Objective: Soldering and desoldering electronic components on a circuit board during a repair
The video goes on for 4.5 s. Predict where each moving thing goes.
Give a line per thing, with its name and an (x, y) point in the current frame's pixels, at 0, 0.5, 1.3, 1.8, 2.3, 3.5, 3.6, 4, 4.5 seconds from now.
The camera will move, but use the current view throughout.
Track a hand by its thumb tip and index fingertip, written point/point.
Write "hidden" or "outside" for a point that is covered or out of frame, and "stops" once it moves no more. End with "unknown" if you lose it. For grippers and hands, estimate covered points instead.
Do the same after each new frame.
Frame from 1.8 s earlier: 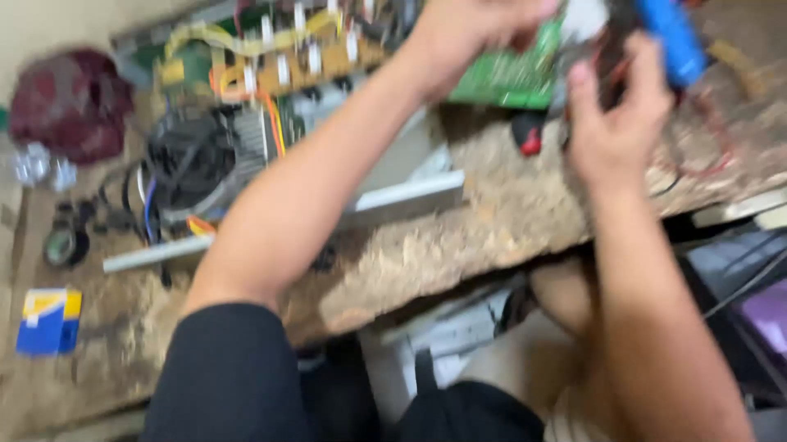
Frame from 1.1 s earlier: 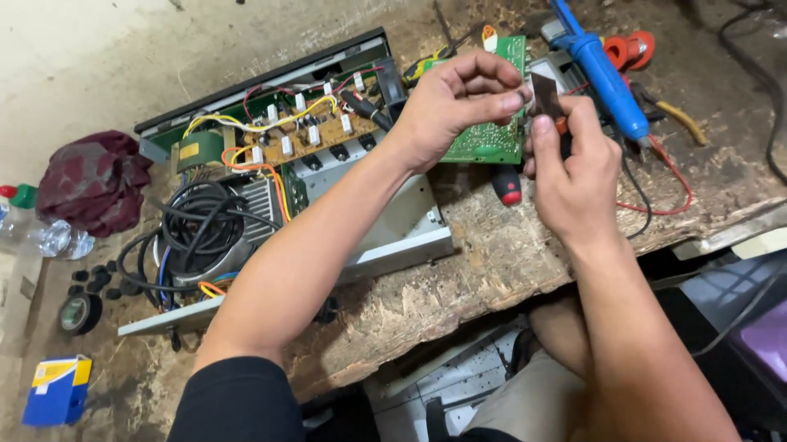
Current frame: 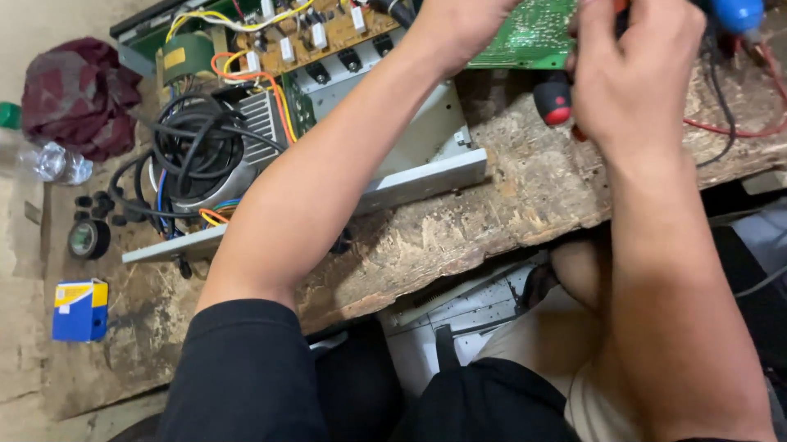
orange and black utility knife: (619, 12) outside outside outside outside outside outside outside outside
right hand: outside/(593, 24) outside outside outside outside outside outside outside outside

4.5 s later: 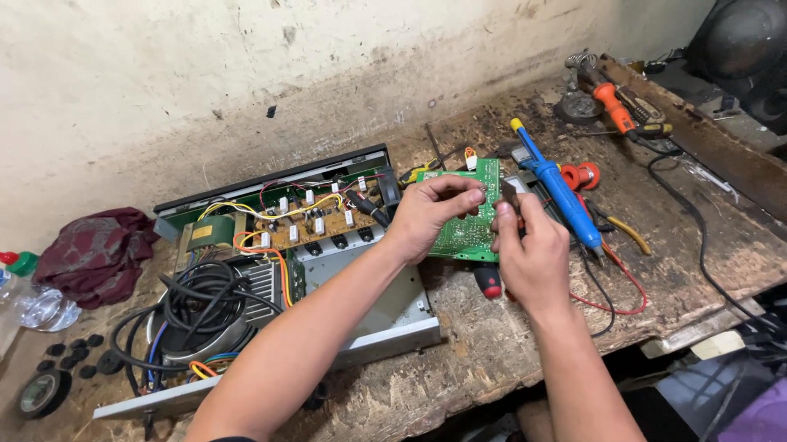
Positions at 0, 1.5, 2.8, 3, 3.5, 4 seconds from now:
orange and black utility knife: (518, 215) (500, 211) (455, 152) (455, 155) (463, 153) (461, 159)
small IC chip: (484, 192) (481, 188) (428, 138) (429, 140) (417, 133) (428, 140)
left hand: (481, 193)/(480, 183) (479, 191)/(477, 181) (423, 141)/(419, 133) (426, 146)/(427, 134) (416, 139)/(416, 130) (424, 141)/(424, 126)
right hand: (507, 208)/(495, 213) (488, 202)/(494, 198) (440, 137)/(439, 134) (439, 140)/(441, 137) (448, 138)/(445, 128) (445, 143)/(441, 143)

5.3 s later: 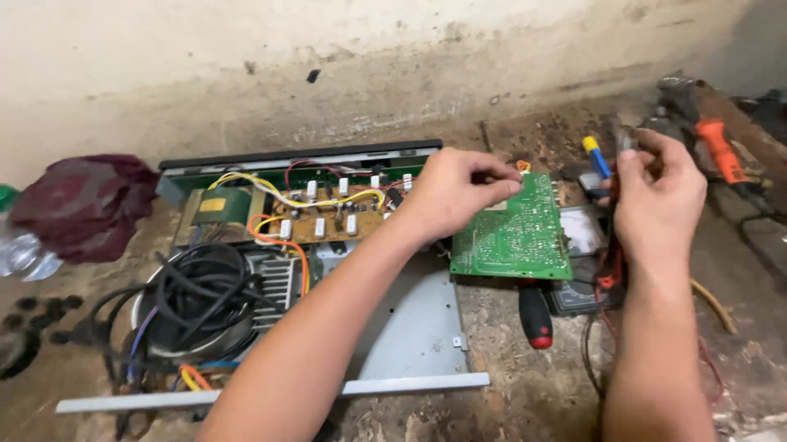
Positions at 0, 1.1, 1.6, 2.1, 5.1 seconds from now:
orange and black utility knife: (616, 203) hidden hidden (595, 228) (595, 228)
clear plastic water bottle with blue cap: (20, 253) (20, 253) outside outside outside
left hand: (509, 190)/(515, 182) (161, 72)/(56, 52) outside unknown

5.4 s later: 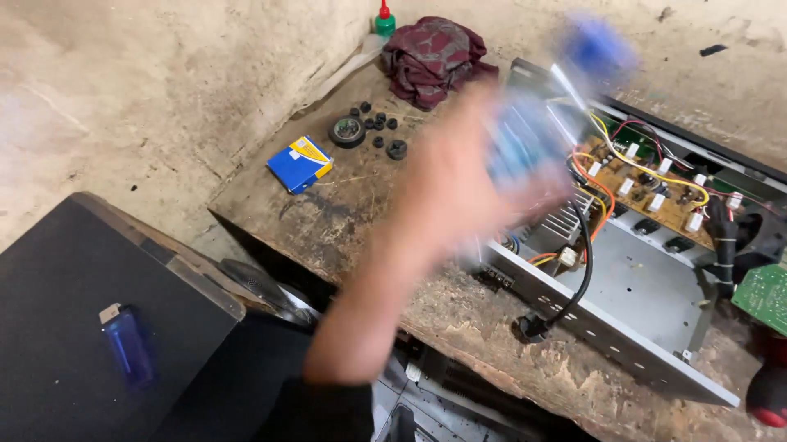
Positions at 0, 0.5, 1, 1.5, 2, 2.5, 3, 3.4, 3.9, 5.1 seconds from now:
clear plastic water bottle with blue cap: (531, 141) (307, 89) (328, 79) (361, 63) stops
left hand: (561, 183)/(527, 138) (317, 53)/(300, 64) unknown

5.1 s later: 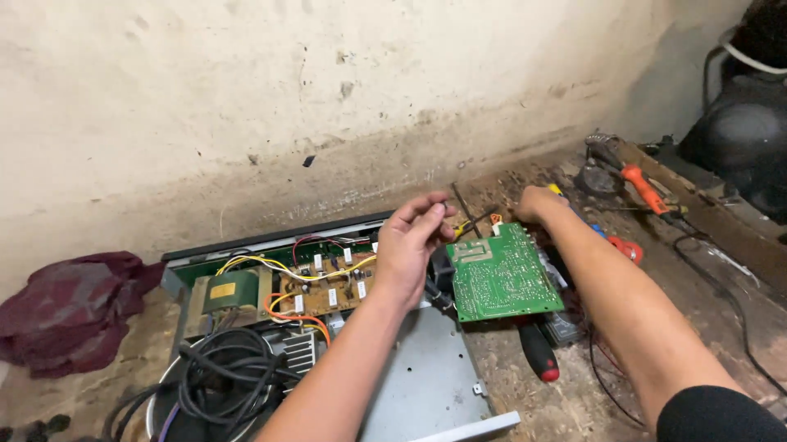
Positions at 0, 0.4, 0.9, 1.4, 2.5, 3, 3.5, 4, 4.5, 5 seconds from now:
small IC chip: (445, 205) (445, 203) (456, 214) (489, 229) (493, 232) (494, 234) (495, 234) (495, 235) (494, 234) (490, 229)
dark needle-nose pliers: (518, 212) (531, 155) (599, 207) (601, 272) (530, 293) (532, 293) (534, 294) (533, 294) (529, 297) (518, 297)
left hand: (440, 208)/(440, 194) (442, 209)/(441, 193) (453, 221)/(454, 204) (480, 239)/(487, 219) (487, 241)/(493, 221) (489, 241)/(495, 221) (488, 242)/(494, 223) (489, 242)/(495, 223) (490, 242)/(494, 222) (483, 239)/(489, 221)
right hand: (508, 208)/(526, 210) (545, 145)/(558, 135) (601, 182)/(579, 178) (581, 298)/(572, 259) (527, 318)/(527, 322) (526, 317)/(529, 319) (527, 316)/(534, 318) (527, 316)/(534, 318) (519, 313)/(529, 321) (510, 322)/(511, 335)

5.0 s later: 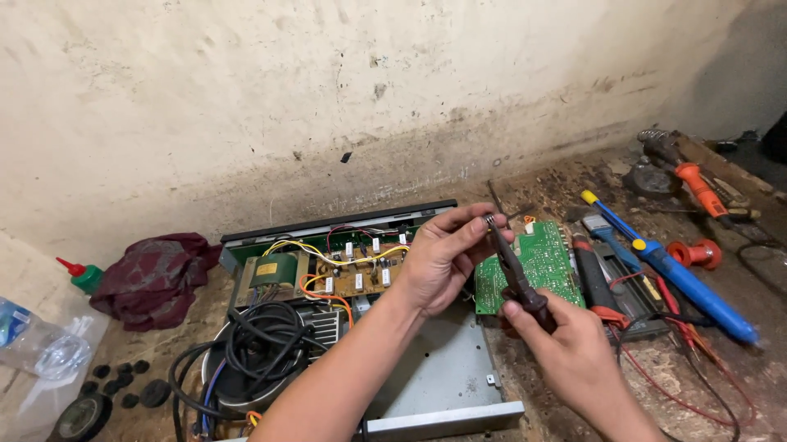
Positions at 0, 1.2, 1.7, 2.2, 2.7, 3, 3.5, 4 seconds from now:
dark needle-nose pliers: (521, 287) (518, 297) (521, 296) (521, 297) (524, 300) (534, 294) (563, 274) (541, 283)
left hand: (481, 228)/(488, 211) (482, 230)/(494, 217) (484, 232)/(495, 218) (482, 232)/(493, 216) (484, 233)/(492, 216) (480, 229)/(488, 207) (479, 225)/(487, 207) (473, 217)/(473, 210)
right hand: (510, 310)/(513, 324) (519, 317)/(503, 347) (520, 315)/(502, 343) (518, 309)/(512, 347) (522, 317)/(495, 344) (534, 317)/(507, 335) (557, 289)/(550, 318) (532, 303)/(512, 311)

